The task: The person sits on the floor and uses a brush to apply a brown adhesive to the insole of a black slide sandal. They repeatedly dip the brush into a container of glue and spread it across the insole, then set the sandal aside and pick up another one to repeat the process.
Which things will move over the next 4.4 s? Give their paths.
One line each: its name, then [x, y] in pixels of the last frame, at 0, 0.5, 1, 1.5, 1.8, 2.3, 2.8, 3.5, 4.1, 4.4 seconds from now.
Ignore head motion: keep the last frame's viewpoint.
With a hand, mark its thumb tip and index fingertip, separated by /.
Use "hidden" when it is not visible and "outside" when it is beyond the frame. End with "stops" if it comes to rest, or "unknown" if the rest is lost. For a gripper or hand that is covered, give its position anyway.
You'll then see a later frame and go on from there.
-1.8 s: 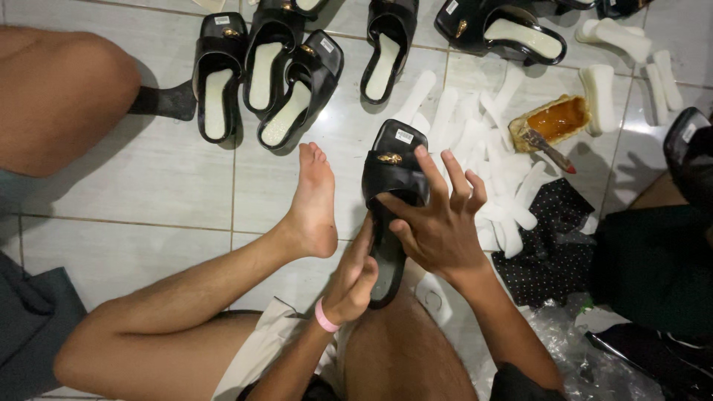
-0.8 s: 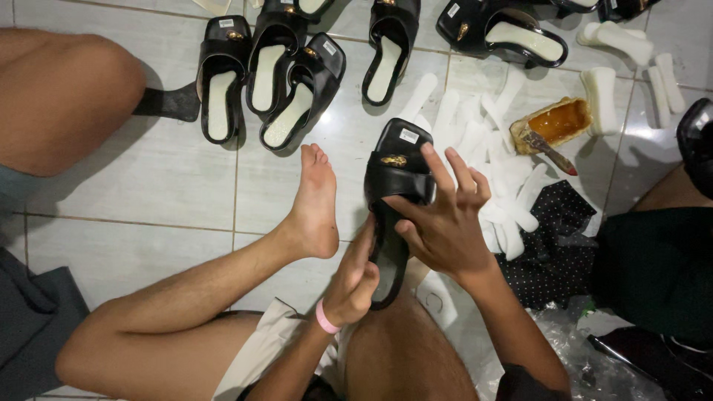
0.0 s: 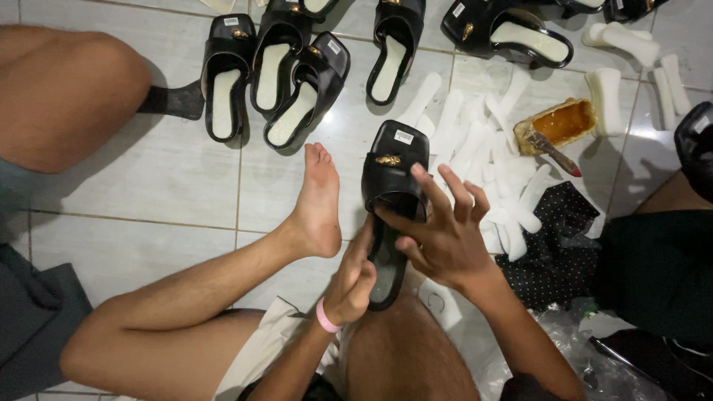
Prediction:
black slide sandal with gold ornament: [393, 209] [393, 205] [391, 199] [387, 193] [386, 197] [394, 206] [398, 206] [396, 204] [397, 191] [402, 187]
left hand: [369, 265]/[372, 209] [364, 261]/[374, 202] [357, 263]/[374, 194] [331, 257]/[374, 194] [320, 256]/[369, 201] [344, 259]/[388, 199] [352, 256]/[378, 207] [350, 255]/[393, 197] [346, 244]/[388, 189] [341, 247]/[374, 195]
right hand: [394, 238]/[381, 208] [400, 246]/[383, 214] [401, 257]/[383, 227] [402, 276]/[387, 247] [563, 193]/[560, 169] [569, 128]/[554, 134] [566, 127]/[554, 141] [657, 163]/[637, 149] [574, 306]/[496, 252] [451, 287]/[406, 249]

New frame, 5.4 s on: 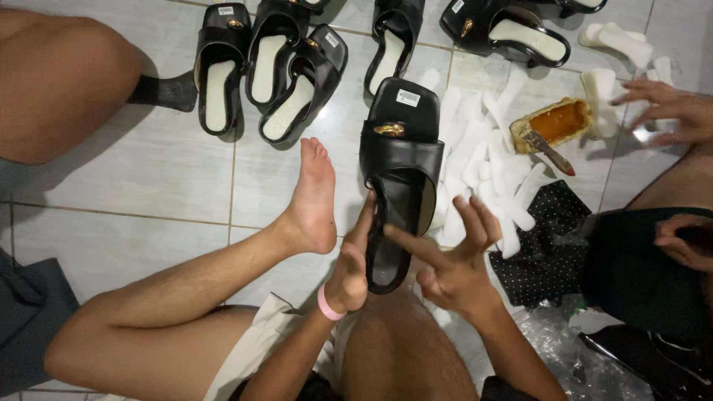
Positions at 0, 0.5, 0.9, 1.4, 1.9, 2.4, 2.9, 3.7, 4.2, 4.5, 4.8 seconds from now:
black slide sandal with gold ornament: [399, 184] [398, 183] [395, 181] [392, 179] [385, 180] [386, 221] [380, 214] [379, 211] [400, 187] [417, 173] [419, 175]
left hand: [339, 251]/[376, 187] [342, 254]/[375, 186] [342, 251]/[368, 187] [334, 248]/[369, 183] [326, 246]/[368, 182] [329, 195]/[322, 155] [333, 194]/[329, 165] [349, 232]/[322, 168] [331, 233]/[384, 181] [339, 249]/[386, 176] [345, 255]/[392, 175]
right hand: [414, 264]/[395, 231] [405, 282]/[388, 249] [403, 274]/[383, 243] [395, 296]/[378, 260] [386, 281]/[392, 255] [565, 131]/[549, 124] [545, 123]/[537, 135] [581, 148]/[567, 138] [602, 248]/[582, 178] [450, 281]/[409, 245] [440, 280]/[400, 241]

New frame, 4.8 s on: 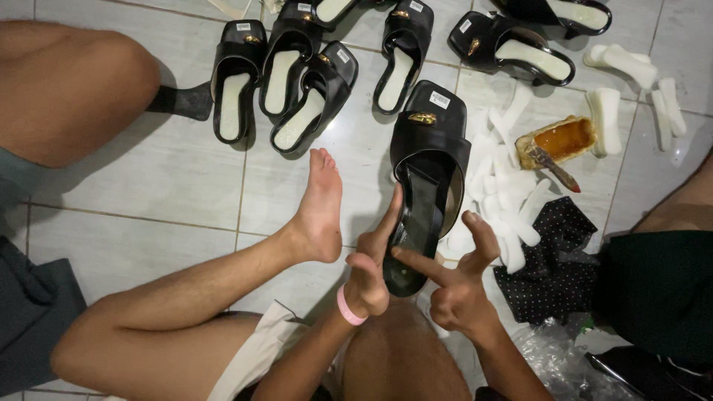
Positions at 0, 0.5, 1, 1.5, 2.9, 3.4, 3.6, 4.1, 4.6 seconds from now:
left hand: [349, 263]/[397, 186] [350, 268]/[396, 184] [347, 266]/[393, 182] [346, 269]/[393, 183] [344, 275]/[394, 186] stops
right hand: [443, 291]/[404, 252] [435, 290]/[407, 253] [430, 297]/[403, 266] [436, 293]/[402, 264] [428, 295]/[398, 278] [440, 258]/[417, 229] [431, 262]/[407, 237] [421, 278]/[402, 252] [430, 278]/[404, 246]

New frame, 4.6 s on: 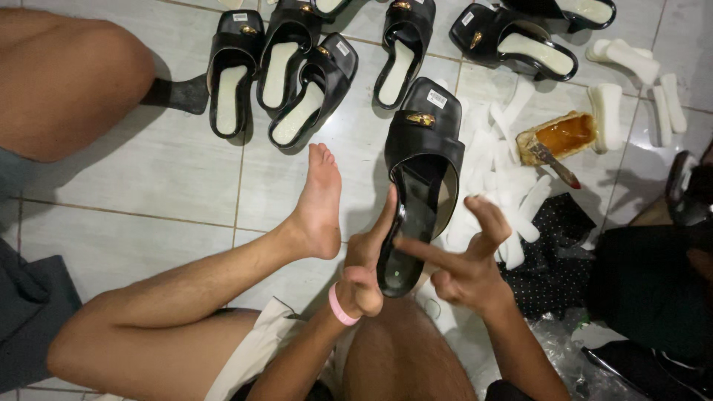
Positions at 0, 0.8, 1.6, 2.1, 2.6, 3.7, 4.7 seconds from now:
black slide sandal with gold ornament: [419, 185] [418, 186] [407, 206] [315, 201] [327, 210] [339, 214] [354, 259]
left hand: [345, 279]/[389, 184] [333, 280]/[389, 186] [296, 259]/[380, 203] [244, 135]/[302, 108] [295, 164]/[306, 133] [301, 194]/[287, 138] [345, 232]/[350, 182]
right hand: [431, 275]/[404, 243] [429, 307]/[399, 285] [461, 268]/[443, 231] [370, 217]/[379, 181] [499, 164]/[508, 145] [577, 157]/[564, 145] [412, 227]/[383, 189]

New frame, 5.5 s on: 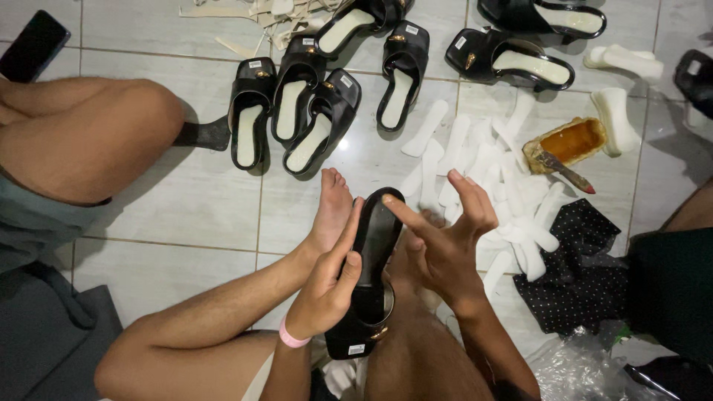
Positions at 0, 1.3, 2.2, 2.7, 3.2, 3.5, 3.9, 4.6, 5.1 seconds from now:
right hand: [412, 232]/[392, 200] [414, 224]/[401, 198] [412, 223]/[400, 202] [397, 229]/[382, 207] [402, 226]/[372, 221] [404, 224]/[397, 197] [413, 225]/[401, 201] [409, 227]/[391, 206] [396, 233]/[386, 195]

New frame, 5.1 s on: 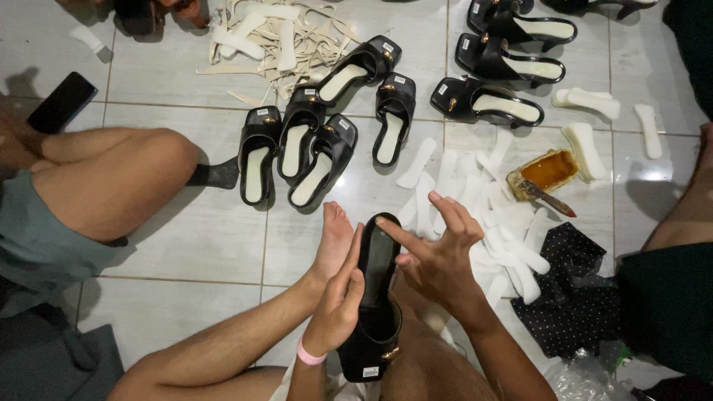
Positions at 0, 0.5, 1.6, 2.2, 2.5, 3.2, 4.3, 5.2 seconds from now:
black slide sandal with gold ornament: [374, 300] [374, 299] [364, 270] [373, 269] [373, 267] [388, 269] [403, 276] [405, 276]
left hand: [359, 267]/[361, 229] [360, 267]/[361, 230] [347, 280]/[342, 216] [358, 281]/[366, 230] [359, 280]/[366, 228] [376, 281]/[380, 228] [401, 292]/[401, 231] [402, 293]/[399, 231]
right hand: [396, 257]/[384, 222] [407, 245]/[398, 228] [557, 173]/[552, 163] [541, 165]/[537, 173] [571, 174]/[561, 167] [614, 231]/[617, 198] [453, 233]/[424, 195] [435, 250]/[414, 231]

